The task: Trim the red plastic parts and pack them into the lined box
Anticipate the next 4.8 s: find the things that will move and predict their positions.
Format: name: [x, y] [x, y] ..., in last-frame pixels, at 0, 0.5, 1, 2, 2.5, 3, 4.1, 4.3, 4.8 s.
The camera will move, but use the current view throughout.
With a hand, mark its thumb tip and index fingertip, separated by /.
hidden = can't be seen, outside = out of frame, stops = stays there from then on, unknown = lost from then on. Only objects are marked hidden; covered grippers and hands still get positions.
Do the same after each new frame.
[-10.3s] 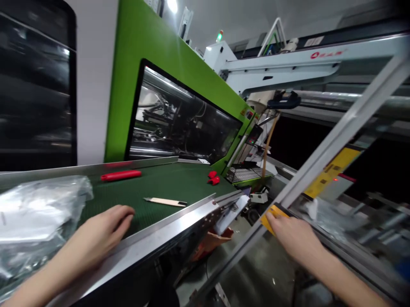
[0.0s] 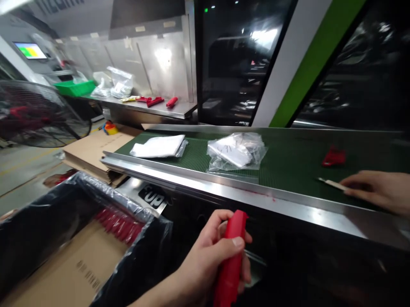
wooden-handled trimming knife: hidden [261, 237] [248, 241] [236, 257] [239, 257] [243, 257] [261, 254] [256, 252] [253, 245]
red plastic handle shell: [231, 258] [221, 272] [215, 275] [210, 275] [204, 260] [200, 263] [199, 282] [195, 282] [204, 287]
left hand: [241, 239]/[238, 230] [225, 254]/[232, 240] [218, 259]/[227, 247] [209, 241]/[222, 239] [203, 226]/[212, 224] [213, 242]/[210, 235] [218, 271]/[213, 259] [212, 264]/[215, 259] [212, 282]/[217, 266]

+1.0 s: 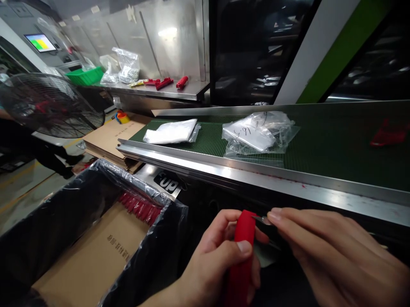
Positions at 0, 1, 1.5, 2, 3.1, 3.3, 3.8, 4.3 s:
wooden-handled trimming knife: [282, 226] [266, 242] [271, 242] [276, 242] [301, 241] [294, 238] [289, 231] [296, 241]
red plastic handle shell: [242, 258] [236, 257] [229, 242] [225, 245] [225, 262] [221, 262] [232, 268] [229, 267]
left hand: [248, 243]/[256, 231] [236, 225]/[249, 222] [228, 209]/[238, 207] [241, 226]/[236, 218] [250, 256]/[241, 242] [243, 248]/[243, 243] [244, 267]/[247, 250] [242, 251]/[247, 247]
right hand: [298, 242]/[270, 223] [290, 257]/[259, 238] unknown

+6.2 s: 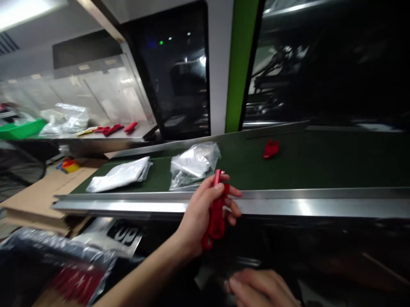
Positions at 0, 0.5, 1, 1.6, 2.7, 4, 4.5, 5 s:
wooden-handled trimming knife: hidden hidden [342, 289] outside [175, 272] outside [183, 299] [191, 279]
red plastic handle shell: [217, 210] [253, 175] stops
red plastic handle shell: [271, 150] [275, 142] [291, 205] [206, 306] outside outside outside outside
left hand: [224, 181]/[231, 176] [282, 149]/[273, 143] [271, 199]/[283, 206] [178, 295]/[188, 284] [148, 287]/[160, 279] [143, 279]/[156, 268] [150, 284]/[155, 263] outside/[160, 279]

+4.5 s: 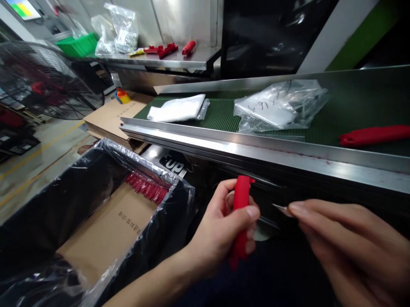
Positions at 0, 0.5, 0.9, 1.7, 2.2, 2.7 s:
wooden-handled trimming knife: [292, 229] [325, 217] [331, 219] [332, 230] [329, 229] [321, 206]
red plastic handle shell: [240, 220] [247, 237] [251, 239] [255, 248] [256, 247] [266, 254]
left hand: [258, 205]/[248, 189] [273, 229]/[257, 204] [279, 234]/[264, 209] [273, 239]/[273, 218] [272, 241]/[271, 217] [271, 264]/[299, 248]

